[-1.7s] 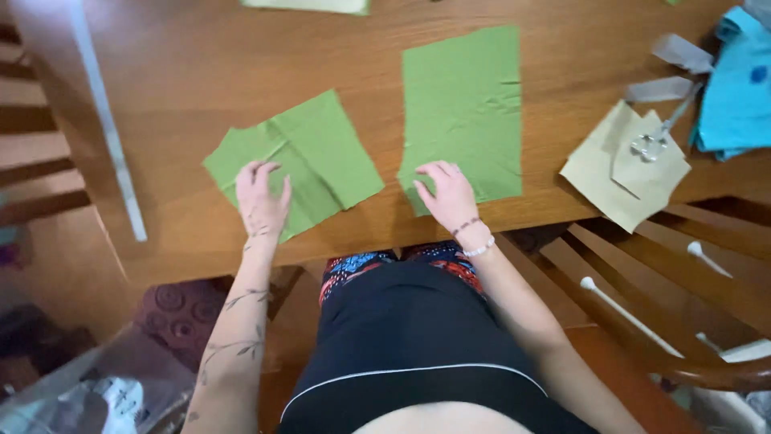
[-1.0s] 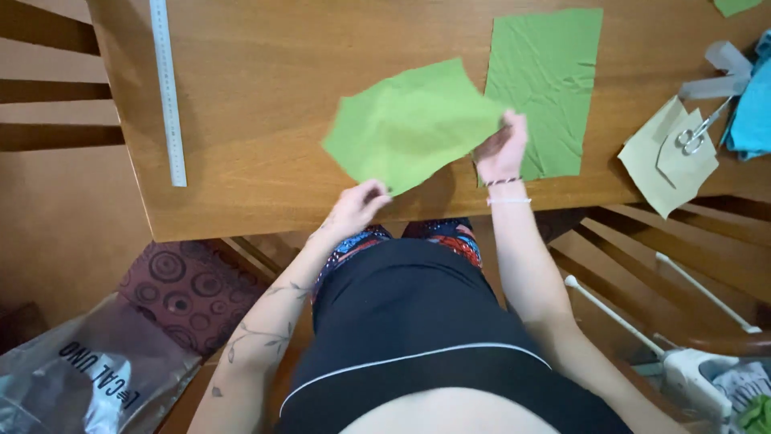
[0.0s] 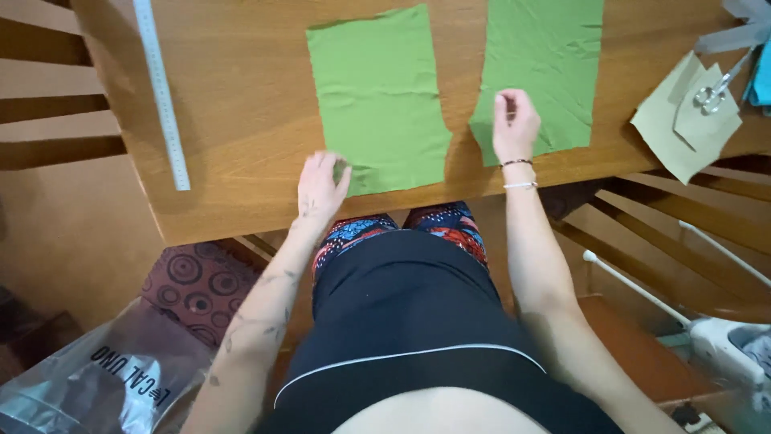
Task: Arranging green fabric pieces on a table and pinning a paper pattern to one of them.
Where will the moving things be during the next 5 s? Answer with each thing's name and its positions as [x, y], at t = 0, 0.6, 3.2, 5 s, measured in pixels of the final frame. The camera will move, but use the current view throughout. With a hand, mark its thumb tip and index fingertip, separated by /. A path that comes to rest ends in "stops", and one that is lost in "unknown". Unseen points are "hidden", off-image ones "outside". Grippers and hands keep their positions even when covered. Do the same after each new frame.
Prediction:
green fabric piece: [378, 101] [402, 83] [406, 89] [406, 89]
left hand: [349, 168]/[345, 163] [437, 109]/[418, 43] [478, 175]/[475, 170] [474, 180]/[471, 174]
right hand: [497, 97]/[493, 97] [487, 156]/[489, 146] unknown

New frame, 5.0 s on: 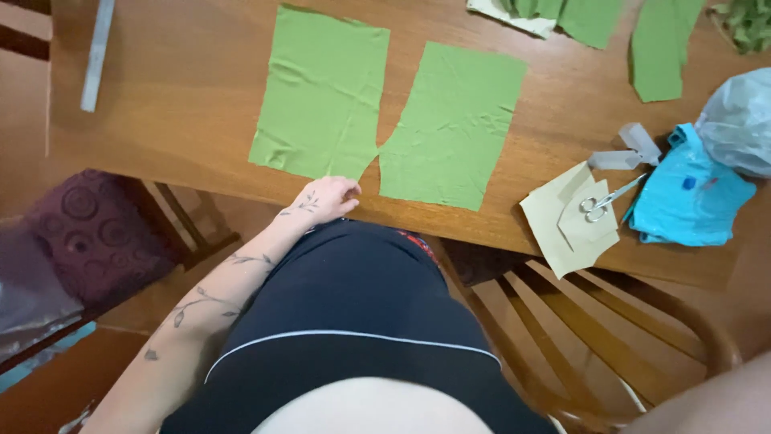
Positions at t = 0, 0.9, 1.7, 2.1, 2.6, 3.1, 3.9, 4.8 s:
left hand: [356, 204]/[357, 198] [353, 205]/[353, 198] [330, 168]/[329, 160] [275, 158]/[237, 117] [213, 169]/[167, 115] [211, 167]/[164, 114] [210, 168]/[149, 107] [214, 170]/[166, 113]
right hand: outside outside [448, 176]/[442, 183] [467, 204]/[476, 205] [447, 231]/[499, 226] [447, 231]/[501, 228] [449, 235]/[500, 231] [449, 233]/[504, 213]

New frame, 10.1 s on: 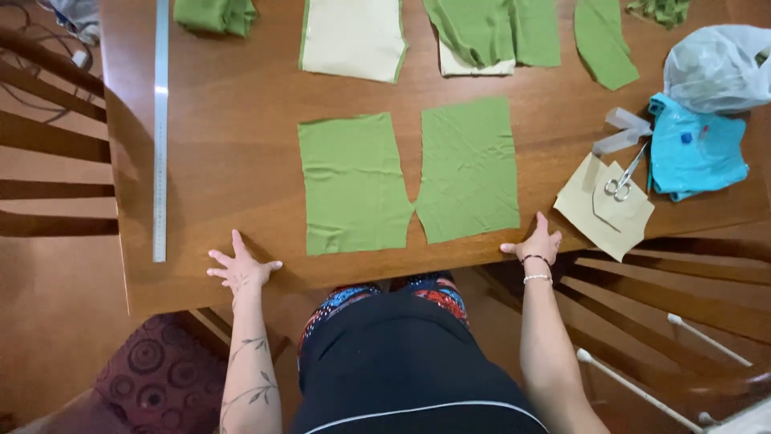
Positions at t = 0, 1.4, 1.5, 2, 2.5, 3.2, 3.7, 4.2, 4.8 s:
green fabric piece: [354, 186] [354, 186] [354, 186] [354, 186] [354, 186] [356, 184] [355, 174] [460, 180] [489, 157]
left hand: [279, 266]/[234, 234] [278, 266]/[239, 238] [278, 266]/[239, 238] [278, 266]/[239, 238] [279, 267]/[238, 239] [321, 128]/[293, 113] [348, 122]/[339, 115] [467, 120]/[465, 121] [498, 92]/[496, 104]
right hand: [503, 248]/[540, 214] [504, 249]/[539, 215] [504, 249]/[539, 216] [504, 249]/[539, 216] [503, 250]/[539, 217] [318, 270]/[311, 237] [372, 235]/[374, 230] [493, 232]/[499, 225] [509, 231]/[515, 227]

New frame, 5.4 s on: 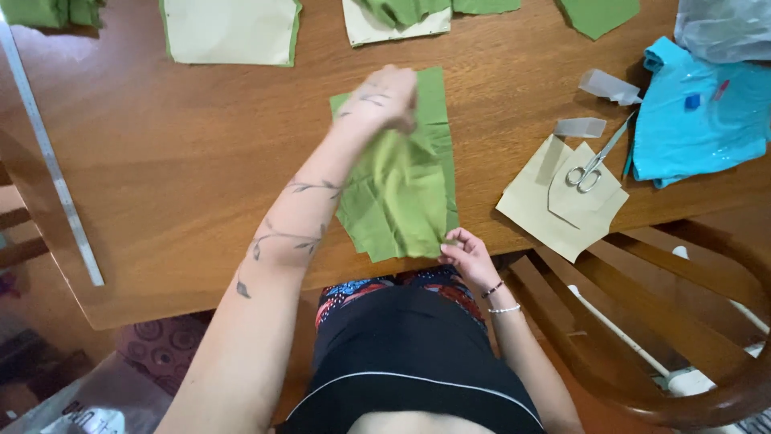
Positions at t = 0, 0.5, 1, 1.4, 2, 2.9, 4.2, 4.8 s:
green fabric piece: [398, 197] [395, 199] [402, 200] [395, 180] [395, 182] [393, 166] stops
left hand: [408, 125]/[408, 115] [436, 149]/[425, 145] [375, 201]/[365, 190] [356, 159]/[345, 156] [357, 137]/[358, 121] [349, 210]/[346, 205] [327, 221]/[328, 223] [328, 224]/[327, 228]
right hand: [441, 247]/[447, 244] [413, 172]/[433, 117] [424, 158]/[426, 156] [419, 136]/[424, 132] [359, 131]/[354, 91] [329, 112]/[329, 108] [323, 111]/[319, 107] [322, 107]/[319, 105]

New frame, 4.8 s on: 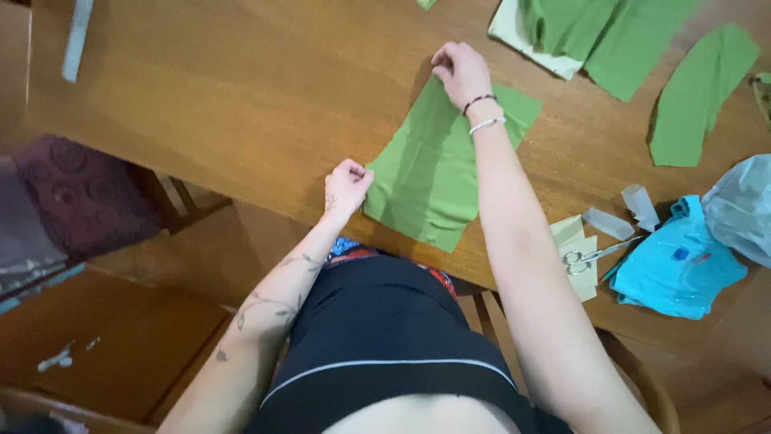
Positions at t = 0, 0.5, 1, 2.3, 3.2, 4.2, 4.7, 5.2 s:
left hand: [370, 174]/[365, 178] [350, 192]/[348, 187] [366, 205]/[362, 203] [232, 186]/[189, 104] stops
right hand: [435, 69]/[434, 65] [479, 149]/[478, 143] [418, 213]/[412, 211] [453, 256]/[497, 269] stops

